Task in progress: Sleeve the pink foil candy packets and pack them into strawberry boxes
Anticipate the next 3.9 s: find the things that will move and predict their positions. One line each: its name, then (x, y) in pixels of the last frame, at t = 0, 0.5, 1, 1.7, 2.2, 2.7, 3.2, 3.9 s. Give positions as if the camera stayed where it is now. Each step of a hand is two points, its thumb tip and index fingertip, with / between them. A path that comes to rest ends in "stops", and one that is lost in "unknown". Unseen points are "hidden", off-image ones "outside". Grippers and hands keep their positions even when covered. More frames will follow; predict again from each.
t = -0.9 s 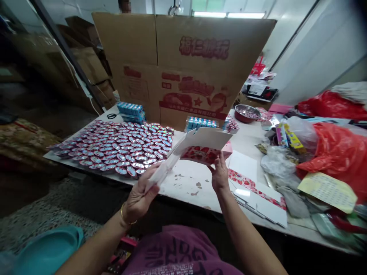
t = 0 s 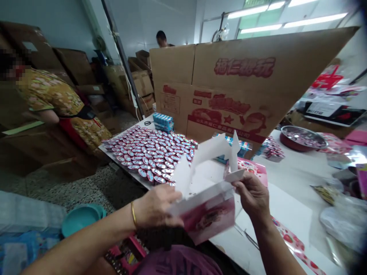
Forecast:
white folding carton with strawberry print: (208, 191) (207, 207) (207, 201) (216, 210) (214, 214) (210, 210) (208, 213) (214, 225)
left hand: (183, 223)/(177, 205) (188, 214)/(186, 214) (197, 214)/(199, 196) (207, 228)/(215, 211) (211, 235)/(216, 213) (197, 189)/(195, 179) (202, 202)/(197, 188) (203, 201)/(204, 202)
right hand: (234, 181)/(235, 181) (234, 232)/(229, 225) (209, 217)/(207, 205) (224, 205)/(232, 195) (225, 207)/(229, 198) (226, 203)/(225, 203) (224, 202)/(221, 202) (235, 222)/(219, 209)

